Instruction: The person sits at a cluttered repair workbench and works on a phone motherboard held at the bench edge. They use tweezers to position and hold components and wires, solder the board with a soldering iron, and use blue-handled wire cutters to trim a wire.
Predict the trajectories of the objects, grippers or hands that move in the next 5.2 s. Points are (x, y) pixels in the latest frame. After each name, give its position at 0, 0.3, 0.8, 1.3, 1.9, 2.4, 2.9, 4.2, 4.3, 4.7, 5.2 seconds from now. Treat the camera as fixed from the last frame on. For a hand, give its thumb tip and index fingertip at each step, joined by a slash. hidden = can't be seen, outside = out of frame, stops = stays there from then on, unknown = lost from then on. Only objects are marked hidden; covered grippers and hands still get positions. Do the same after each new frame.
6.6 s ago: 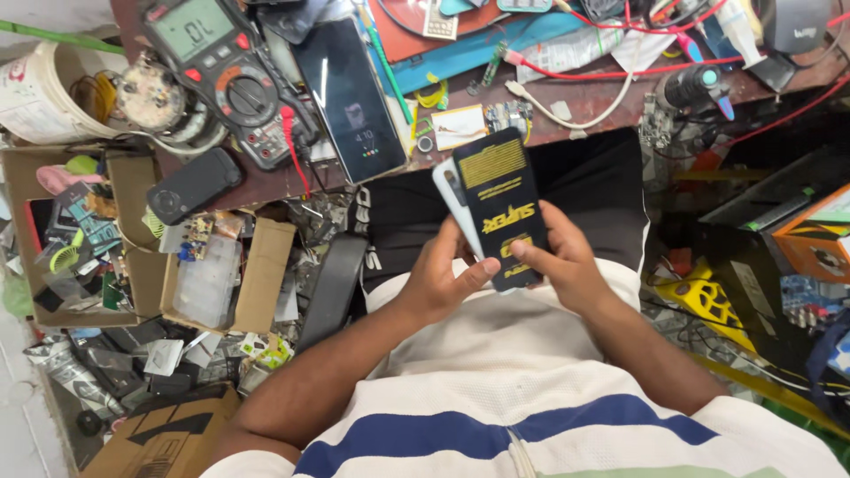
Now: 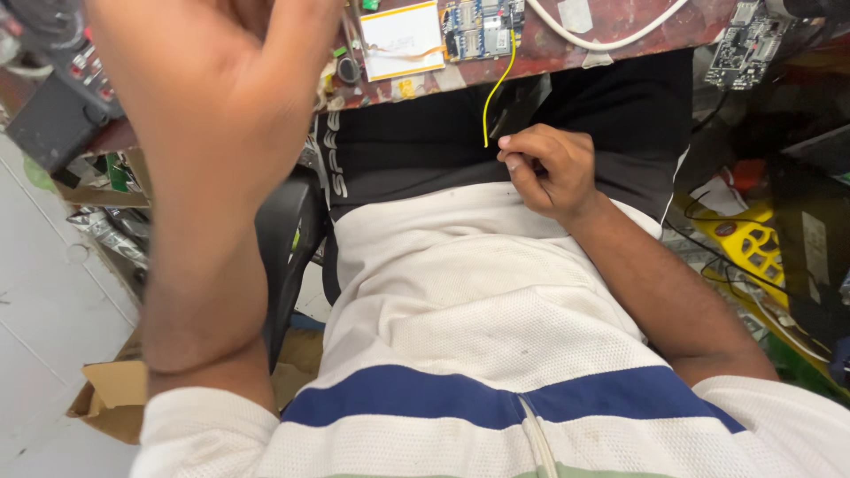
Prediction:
metal tweezers: hidden (333, 63) (575, 225) (702, 149) (660, 93) (641, 79) (633, 71) (631, 69) (631, 67) (633, 67) (635, 50)
blue phone motherboard with yellow wire: (481, 28) (481, 28) (481, 28) (487, 17) (500, 22) stops
left hand: outside (392, 95)/(365, 62) (554, 225)/(572, 212) (495, 75)/(500, 40) (484, 56)/(482, 33) stops
right hand: (512, 149)/(508, 144) (533, 159)/(540, 151) (544, 192)/(553, 157) (667, 159)/(678, 108) (559, 88)/(600, 51) (564, 74)/(585, 43) (546, 65)/(564, 27) (551, 64)/(566, 26) (547, 63)/(565, 25) (551, 63)/(565, 27) (560, 71)/(591, 39)

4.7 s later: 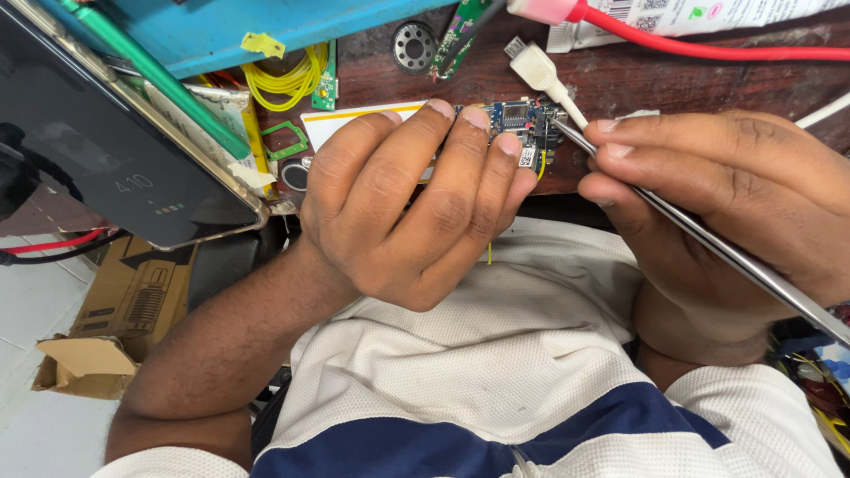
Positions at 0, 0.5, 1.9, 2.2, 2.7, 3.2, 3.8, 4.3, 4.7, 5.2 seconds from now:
metal tweezers: (704, 234) (706, 191) (707, 291) (690, 270) (628, 265) (627, 257) (647, 223) (667, 198) (656, 220) (655, 220)
blue phone motherboard with yellow wire: (510, 119) (511, 118) (525, 141) (531, 171) (496, 133) (495, 143) (488, 134) (510, 119) stops
left hand: (493, 164)/(496, 132) (491, 162)/(496, 129) (498, 195)/(504, 122) (475, 211)/(501, 164) (424, 189)/(448, 154) (421, 172)/(442, 142) (430, 145)/(443, 119) (423, 157)/(442, 118) (422, 166)/(445, 126) (421, 162)/(442, 125)
right hand: (584, 173)/(614, 145) (595, 182)/(645, 151) (608, 240)/(645, 211) (599, 236)/(637, 193) (532, 228)/(572, 202) (547, 220)/(574, 209) (565, 194)/(612, 158) (599, 216)/(649, 166) (575, 220)/(628, 183) (577, 218)/(623, 184)

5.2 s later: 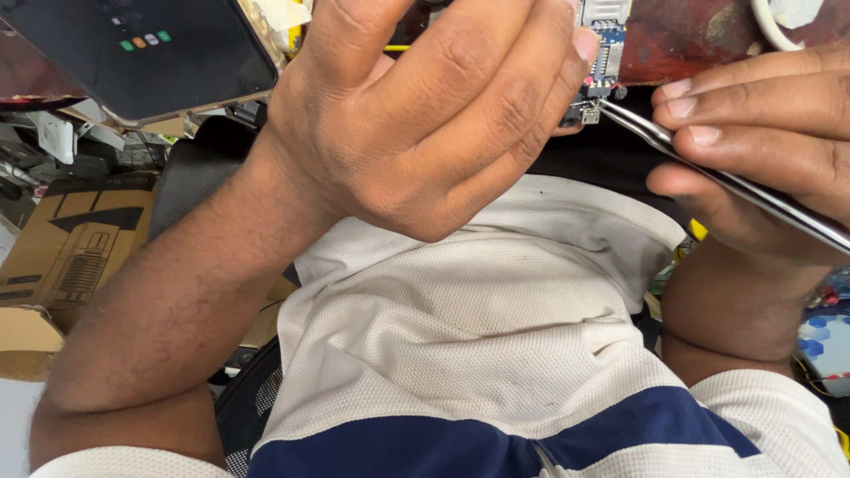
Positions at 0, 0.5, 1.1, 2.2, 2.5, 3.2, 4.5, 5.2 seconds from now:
metal tweezers: (733, 183) (739, 184) (739, 187) (735, 236) (680, 254) (624, 289) (612, 221) (598, 186)
blue phone motherboard with yellow wire: (606, 42) (611, 42) (613, 41) (614, 40) (606, 48) (567, 41) stops
left hand: (494, 89)/(530, 42) (496, 82)/(529, 40) (495, 76)/(524, 39) (491, 72)/(513, 44) (484, 83)/(506, 55) (611, 343)/(612, 317) (592, 263)/(611, 221) (589, 221)/(609, 207)
right hand: (638, 181)/(699, 143) (639, 187)/(708, 146) (638, 184)/(704, 146) (653, 195)/(673, 183) (625, 206)/(634, 198) (575, 226)/(589, 217) (653, 281)/(643, 160) (651, 163)/(752, 169)

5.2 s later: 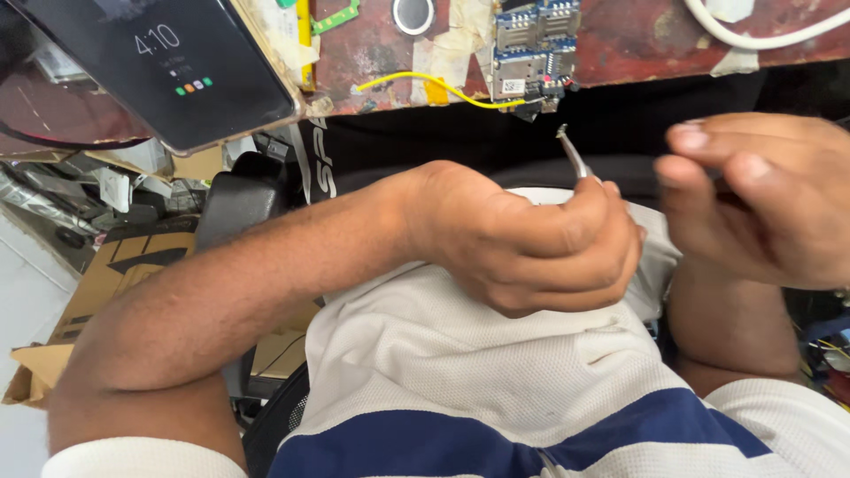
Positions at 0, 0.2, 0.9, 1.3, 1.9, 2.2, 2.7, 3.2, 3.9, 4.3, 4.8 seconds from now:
metal tweezers: (591, 186) (599, 184) (615, 200) (615, 186) (624, 171) (652, 184) (673, 198) (662, 200) (789, 253) (806, 226) (705, 296)
left hand: (586, 221)/(604, 205) (602, 209)/(608, 188) (613, 188)/(619, 192) (607, 176)/(612, 180) (576, 165)/(607, 173) (538, 195)/(565, 183) (559, 152)/(569, 80) (544, 140)/(571, 97) (505, 168)/(535, 145) (521, 218)/(542, 213) (509, 195)/(549, 176)
right hand: (646, 162)/(730, 151) (668, 184)/(755, 121) (638, 235)/(662, 207) (634, 221)/(657, 200) (633, 200)/(656, 180) (642, 199)/(672, 182) (654, 214)/(691, 196) (646, 217)/(682, 199) (828, 302)/(789, 305) outside/(808, 246) (697, 266)/(807, 296)

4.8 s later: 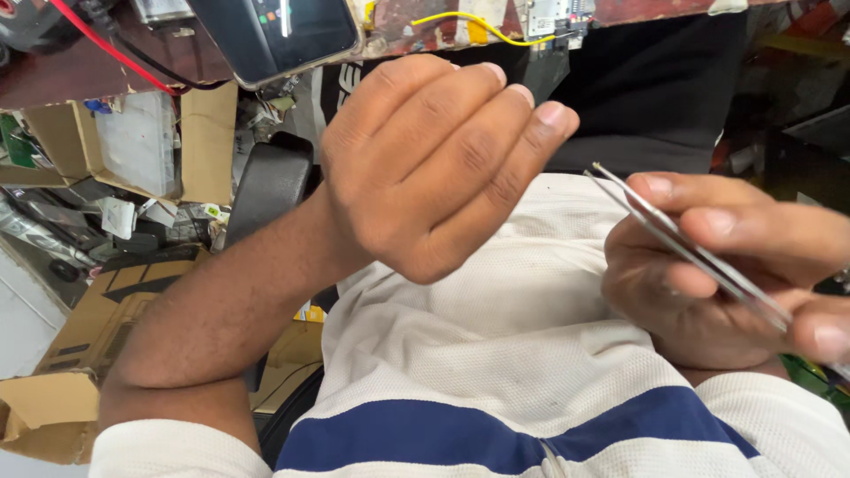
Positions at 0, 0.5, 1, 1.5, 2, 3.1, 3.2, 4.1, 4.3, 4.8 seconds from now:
metal tweezers: (691, 250) (711, 273) (699, 271) (718, 248) (708, 304) (514, 261) (474, 238) (498, 187) (503, 188) (507, 192)
left hand: (512, 127)/(545, 97) (501, 138)/(540, 118) (500, 141)/(537, 121) (525, 138)/(544, 107) (631, 248)/(641, 245) (572, 158)/(541, 157) (542, 153)/(512, 146) (555, 120)/(524, 108) (548, 122)/(524, 113) (546, 127)/(523, 116)
right hand: (680, 228)/(776, 231) (714, 245)/(677, 227) (640, 240)/(674, 204) (677, 192)/(746, 181) (717, 259)/(765, 312) (577, 225)/(654, 199) (586, 113)/(618, 104) (535, 79)/(552, 72) (525, 102)/(550, 78) (523, 108)/(543, 93)

